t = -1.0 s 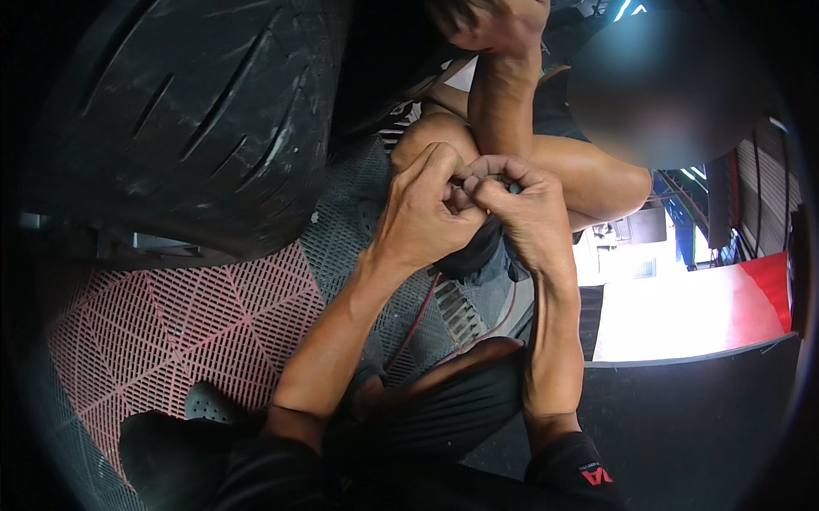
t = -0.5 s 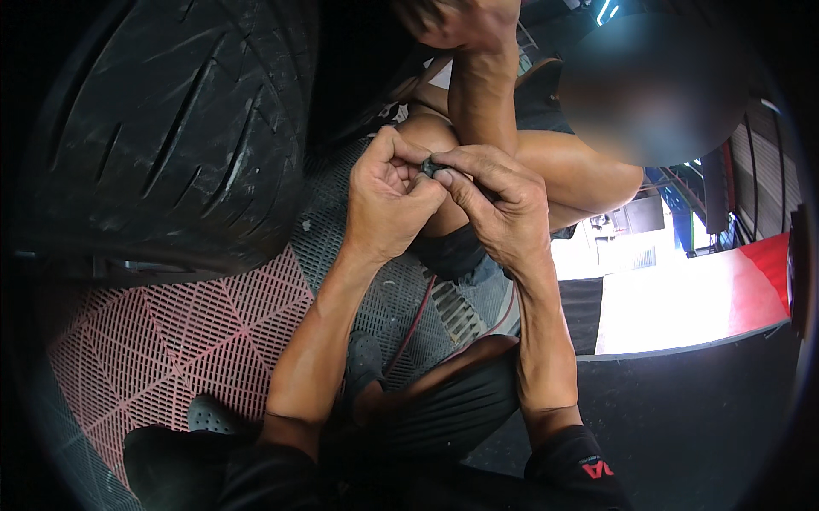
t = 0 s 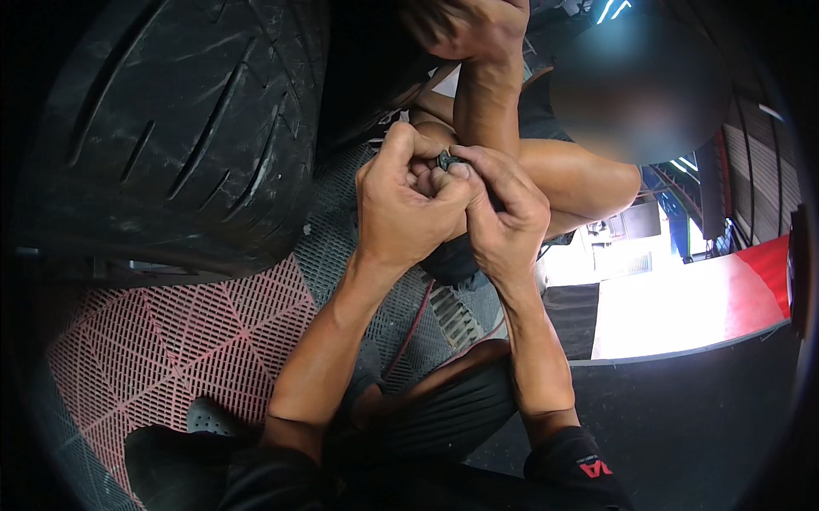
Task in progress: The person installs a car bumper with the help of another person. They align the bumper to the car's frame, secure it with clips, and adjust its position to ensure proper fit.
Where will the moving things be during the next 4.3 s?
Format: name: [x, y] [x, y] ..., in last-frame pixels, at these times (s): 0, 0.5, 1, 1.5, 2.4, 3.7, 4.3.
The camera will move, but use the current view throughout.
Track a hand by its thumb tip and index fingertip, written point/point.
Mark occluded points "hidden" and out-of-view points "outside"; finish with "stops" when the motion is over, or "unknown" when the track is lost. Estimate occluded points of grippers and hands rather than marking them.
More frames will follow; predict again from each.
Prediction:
small black plastic clip: [444, 160] [453, 156] [439, 164] [446, 184] [458, 168] [374, 172] hidden
left hand: [453, 165]/[436, 158] [451, 174]/[443, 143] [443, 176]/[433, 155] [443, 191]/[434, 177] [442, 180]/[453, 147] [374, 182]/[358, 163] [313, 167]/[305, 156]
right hand: [460, 168]/[459, 150] [462, 158]/[453, 150] [449, 191]/[441, 154] [445, 210]/[444, 172] [460, 183]/[456, 156] [395, 179]/[394, 173] [368, 209]/[364, 200]

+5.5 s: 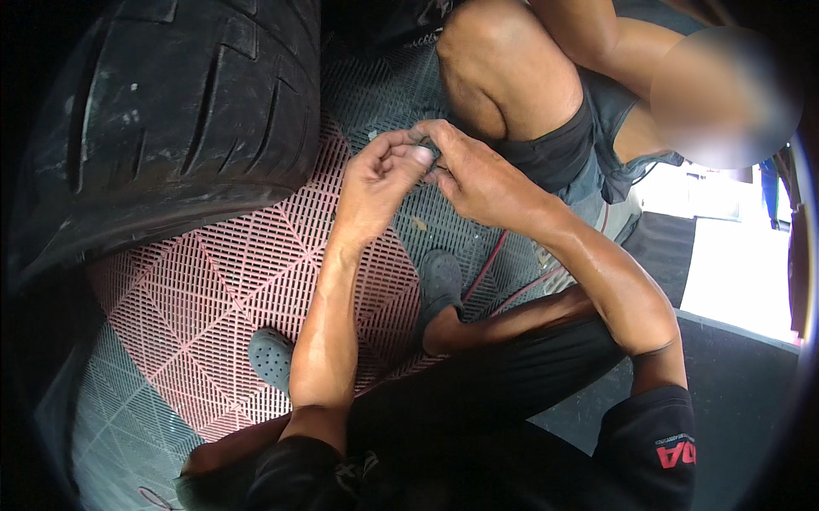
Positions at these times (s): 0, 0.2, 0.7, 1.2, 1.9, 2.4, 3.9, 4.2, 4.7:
small black plastic clip: [429, 148] [432, 146] [414, 114] hidden hidden hidden hidden hidden hidden
left hand: [420, 157]/[416, 145] [429, 154]/[430, 143] [393, 107]/[398, 107] [358, 52]/[358, 54] [371, 40]/[370, 39] [373, 38]/[372, 35] [372, 40]/[370, 45] [368, 44]/[367, 45] [367, 36]/[361, 44]
right hand: [440, 168]/[421, 131] [441, 155]/[427, 113] [422, 119]/[415, 102] [394, 141]/[399, 124] [406, 43]/[378, 44] [399, 50]/[377, 51] [394, 52]/[377, 55] stops

